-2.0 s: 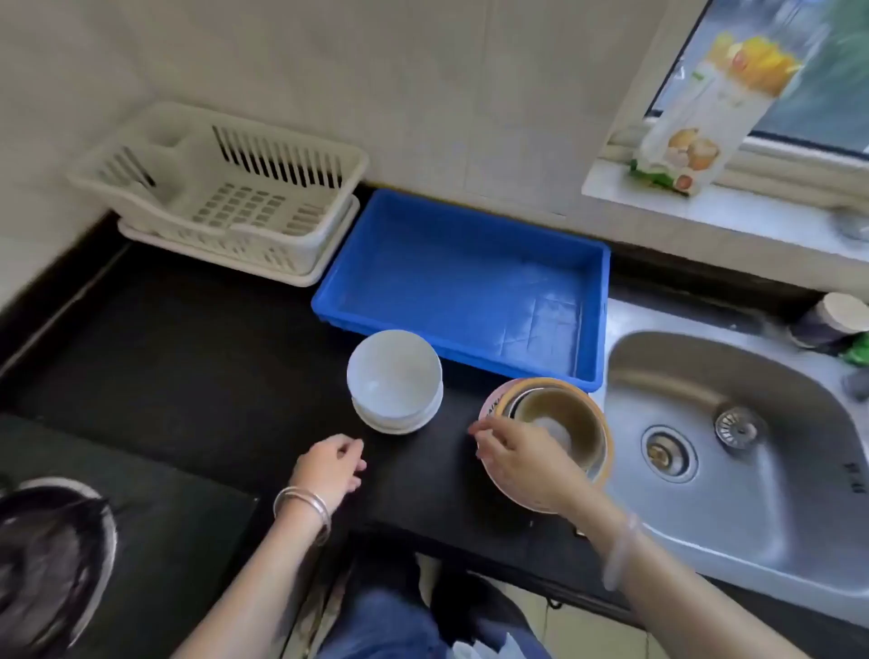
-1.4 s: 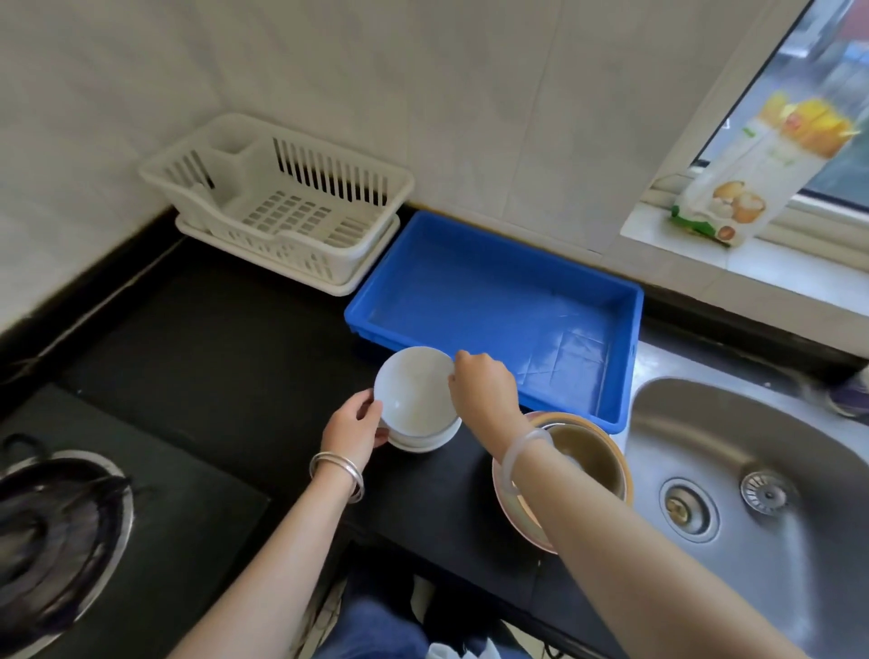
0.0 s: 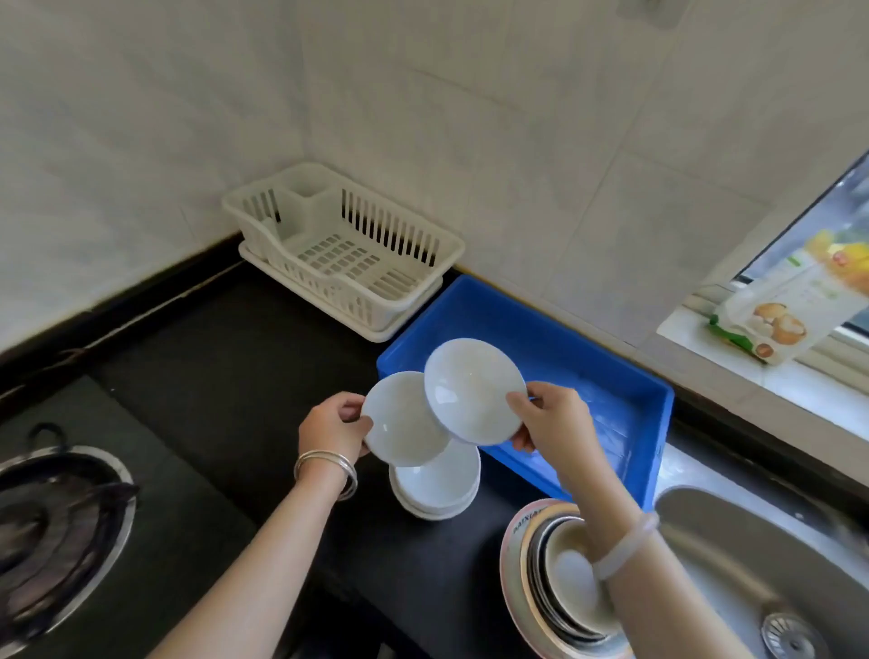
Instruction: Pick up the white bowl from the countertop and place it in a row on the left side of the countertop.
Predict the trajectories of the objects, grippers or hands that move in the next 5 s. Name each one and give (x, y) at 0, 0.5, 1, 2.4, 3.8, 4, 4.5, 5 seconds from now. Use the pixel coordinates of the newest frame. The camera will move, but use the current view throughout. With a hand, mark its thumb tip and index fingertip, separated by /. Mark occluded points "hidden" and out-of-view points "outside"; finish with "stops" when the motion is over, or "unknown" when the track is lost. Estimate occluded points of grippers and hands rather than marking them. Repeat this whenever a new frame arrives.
white bowl: (475, 391) (315, 318) (253, 299) (220, 273) stops
white bowl: (406, 419) (229, 351) (177, 321) (159, 307) stops
white bowl: (437, 474) (437, 474) (437, 474) (437, 474) (437, 474) (435, 463) (438, 464) (483, 448)
left hand: (369, 416)/(373, 400) (190, 362)/(185, 347) (150, 338)/(140, 330) (150, 326)/(144, 330) (398, 449)/(400, 434) (397, 460)/(396, 434) (389, 458)/(396, 442) (396, 452)/(402, 434)
right hand: (519, 398)/(509, 415) (346, 318)/(341, 318) (278, 306)/(277, 302) (241, 281)/(248, 279) (466, 438)/(469, 432) (462, 458)/(472, 452) (491, 450)/(489, 447) (528, 442)/(521, 428)

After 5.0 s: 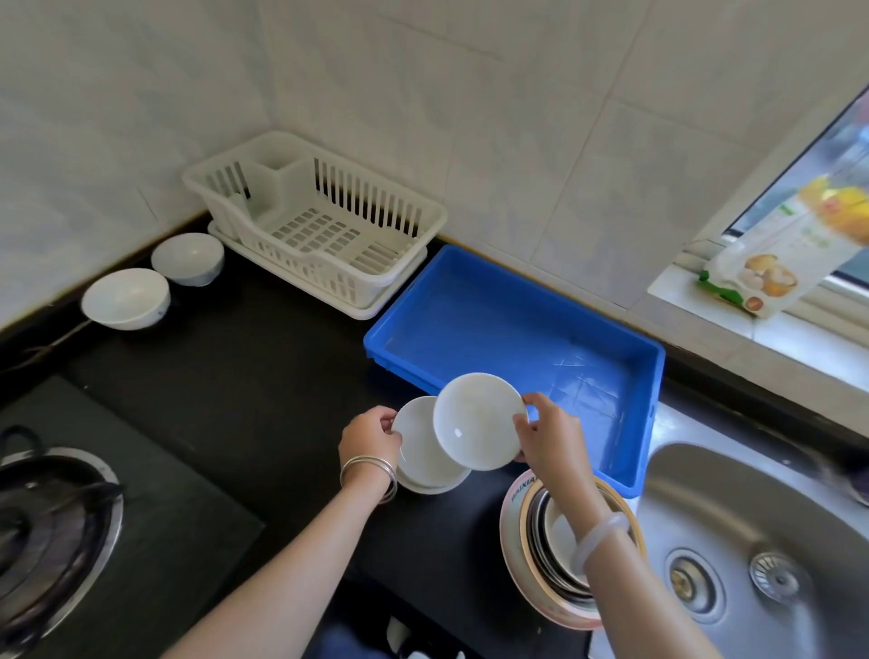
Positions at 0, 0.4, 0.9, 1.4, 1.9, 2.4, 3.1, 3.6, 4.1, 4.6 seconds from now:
white bowl: (479, 421) (471, 379) (333, 327) (254, 301) (248, 303) (246, 296) (235, 285) stops
white bowl: (426, 443) (405, 406) (248, 366) (174, 343) (174, 340) stops
left hand: (390, 432)/(395, 413) (367, 407)/(368, 386) (209, 385)/(205, 368) (147, 366)/(137, 357) (150, 365)/(136, 357) (155, 359)/(147, 360) (160, 358)/(150, 359) (229, 381)/(225, 379) (379, 443)/(373, 430) (390, 456)/(388, 442)
right hand: (525, 412)/(516, 399) (516, 379)/(508, 364) (369, 326)/(367, 315) (284, 304)/(286, 296) (276, 308)/(281, 299) (268, 308)/(280, 303) (258, 290)/(270, 291) (307, 308)/(301, 313) (458, 435)/(464, 420) (481, 436)/(483, 435)

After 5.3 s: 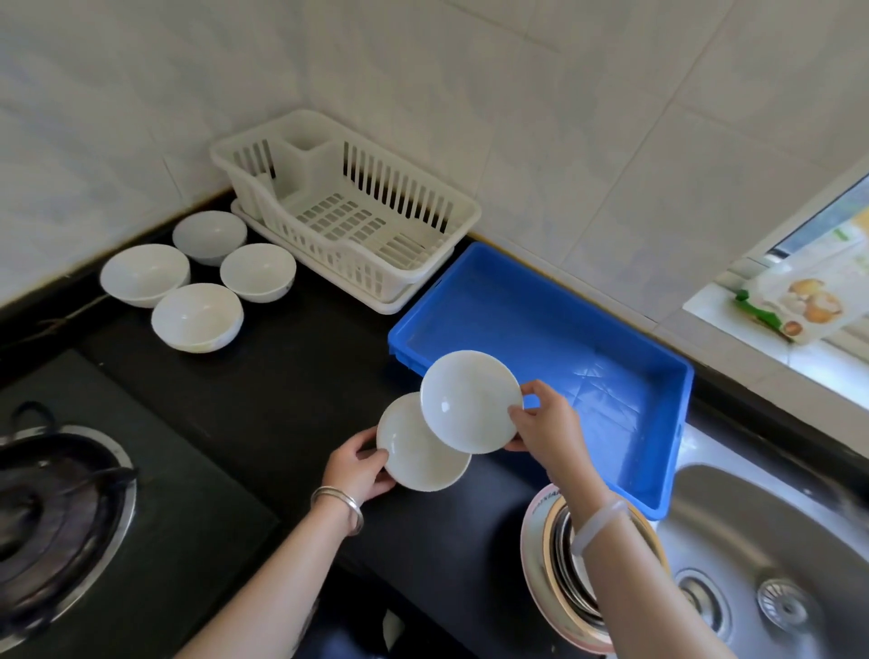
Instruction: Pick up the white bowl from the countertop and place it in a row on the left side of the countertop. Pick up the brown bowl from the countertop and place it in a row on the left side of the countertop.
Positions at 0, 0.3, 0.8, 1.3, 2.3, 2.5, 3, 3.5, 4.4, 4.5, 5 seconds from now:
white bowl: (471, 401) (413, 359) (325, 314) (319, 314) (310, 310) stops
white bowl with dark motif: (422, 443) (331, 402) (251, 373) (247, 366) stops
brown bowl: (615, 549) (615, 549) (615, 549) (615, 549) (615, 549) (615, 549) (615, 549) (615, 549) (624, 560) (639, 558) (683, 554)
left hand: (388, 452)/(384, 427) (296, 420)/(283, 402) (222, 401)/(211, 392) (225, 393)/(210, 387) (244, 411)/(236, 408) (330, 419)/(333, 410) (566, 525)/(562, 505) (572, 534)/(573, 510) (577, 526)/(578, 525) (579, 530)/(580, 531) (584, 515)/(580, 526)
right hand: (518, 407)/(511, 397) (454, 360)/(450, 351) (352, 323)/(352, 314) (344, 328)/(348, 317) (366, 327)/(362, 326) (435, 371)/(424, 376) (635, 550)/(648, 543) (657, 554)/(661, 554) (670, 539)/(671, 542) (683, 547)/(684, 551) (720, 562)/(709, 548)

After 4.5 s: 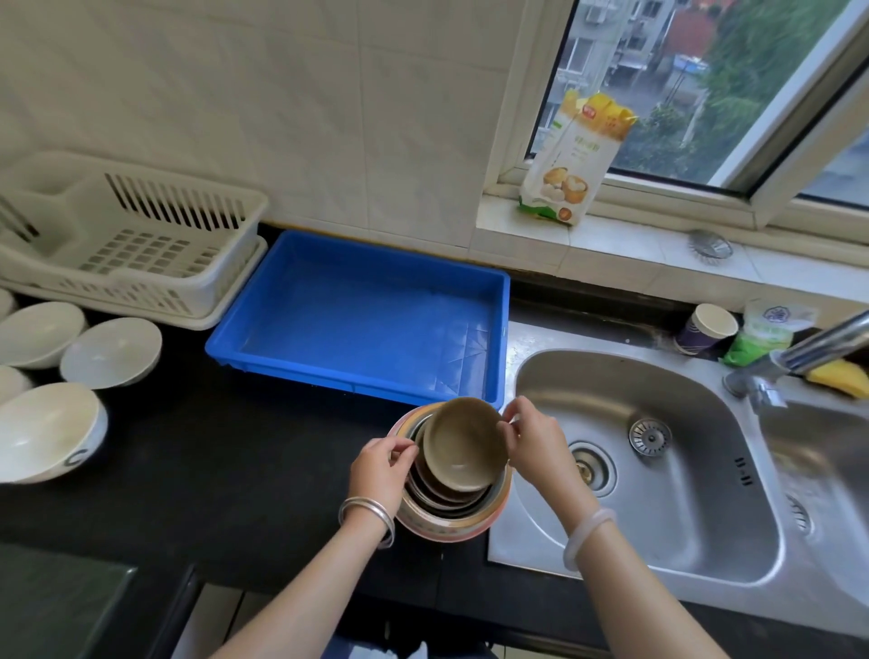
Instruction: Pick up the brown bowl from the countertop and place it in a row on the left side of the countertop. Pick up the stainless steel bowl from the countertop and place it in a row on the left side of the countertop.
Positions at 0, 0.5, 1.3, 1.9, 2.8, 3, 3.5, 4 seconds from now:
brown bowl: (466, 444) (490, 424) (260, 376) (180, 389) (171, 388) stops
brown bowl: hidden (441, 450) (207, 443) (138, 465) (124, 466) stops
left hand: (414, 444)/(418, 445) (410, 430)/(410, 440) (159, 469)/(161, 474) (92, 497)/(87, 496) (84, 483)/(77, 472) (190, 450)/(192, 439) (404, 442)/(405, 429) (402, 439)/(406, 428)
right hand: (503, 420)/(506, 423) (526, 418)/(517, 411) (309, 369)/(297, 368) (222, 388)/(218, 381) (238, 375)/(236, 376) (324, 381)/(316, 387) (486, 432)/(481, 434) (481, 439)/(491, 446)

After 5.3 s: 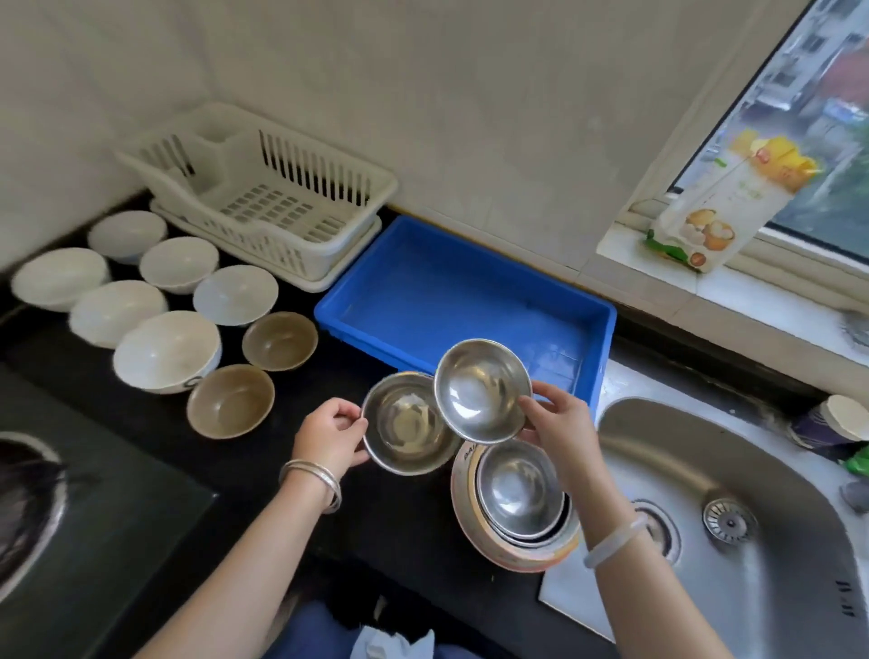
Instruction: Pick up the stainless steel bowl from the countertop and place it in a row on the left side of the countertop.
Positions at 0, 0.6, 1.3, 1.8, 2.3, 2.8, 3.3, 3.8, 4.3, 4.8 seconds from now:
stainless steel bowl: (483, 391) (350, 384) (341, 381) stops
stainless steel bowl: (410, 423) (294, 456) (285, 453) stops
stainless steel bowl: (520, 489) (520, 489) (520, 489) (520, 489) (520, 489) (520, 489) (526, 491) (547, 490) (575, 483) (591, 465)
stainless steel bowl: hidden hidden hidden hidden hidden hidden hidden (505, 496) (518, 493) (519, 472)
left hand: (363, 419)/(364, 417) (251, 469)/(250, 465) (244, 468)/(242, 461) (237, 452)/(237, 441) (444, 454)/(444, 440) (481, 475)/(481, 448) (481, 476)/(477, 446) (485, 478)/(476, 443) (488, 462)/(482, 448) (482, 434)/(482, 441)
right hand: (520, 397)/(515, 387) (385, 392)/(381, 381) (371, 386)/(378, 380) (385, 379)/(387, 375) (548, 472)/(567, 459) (562, 495)/(576, 470) (562, 494)/(572, 479) (590, 492)/(586, 502) (613, 491)/(603, 493) (622, 471)/(614, 476)

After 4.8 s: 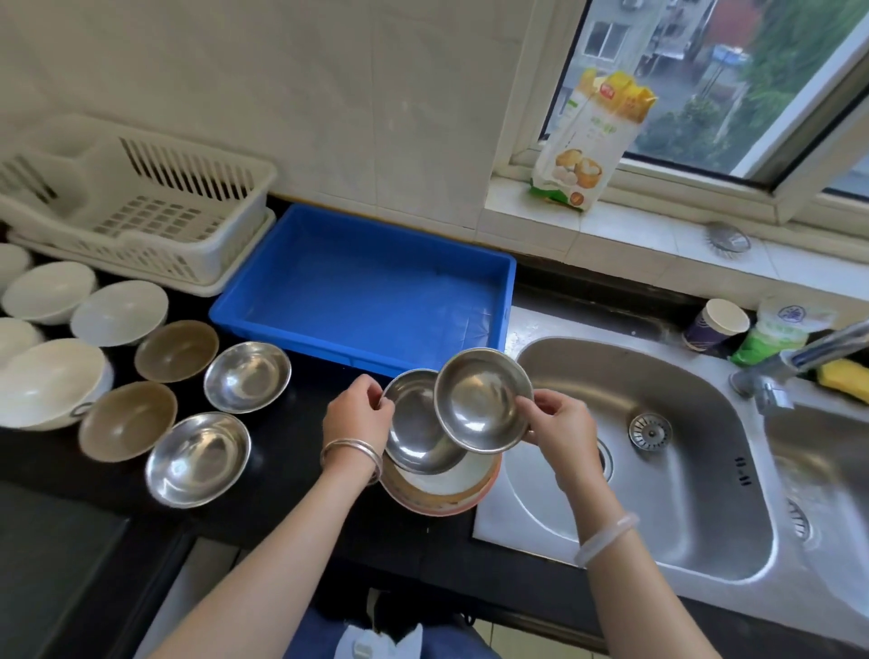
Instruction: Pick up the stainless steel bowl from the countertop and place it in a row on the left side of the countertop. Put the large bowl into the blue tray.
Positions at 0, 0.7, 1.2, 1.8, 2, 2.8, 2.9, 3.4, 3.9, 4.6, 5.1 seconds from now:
stainless steel bowl: (483, 399) (330, 373) (318, 398) stops
stainless steel bowl: (424, 423) (306, 468) (305, 488) (294, 491) (296, 490) (279, 490) stops
large orange-rimmed bowl: (444, 454) (444, 454) (444, 454) (444, 454) (444, 454) (444, 454) (435, 441) (413, 444) (416, 442) (538, 511) (536, 524)
left hand: (384, 395)/(385, 402) (253, 472)/(248, 466) (247, 498)/(246, 497) (239, 495)/(238, 504) (239, 493)/(240, 502) (350, 430)/(354, 423) (380, 441)/(385, 439) (362, 425)/(370, 424) (361, 421)/(372, 425) (487, 474)/(491, 464) (492, 493)/(491, 479)
right hand: (517, 399)/(508, 405) (368, 367)/(360, 365) (355, 386)/(350, 390) (358, 388)/(353, 394) (360, 387)/(355, 394) (479, 408)/(477, 400) (485, 415)/(480, 420) (467, 445)/(459, 453) (473, 444)/(462, 449) (598, 527)/(597, 528) (592, 547)/(589, 548)

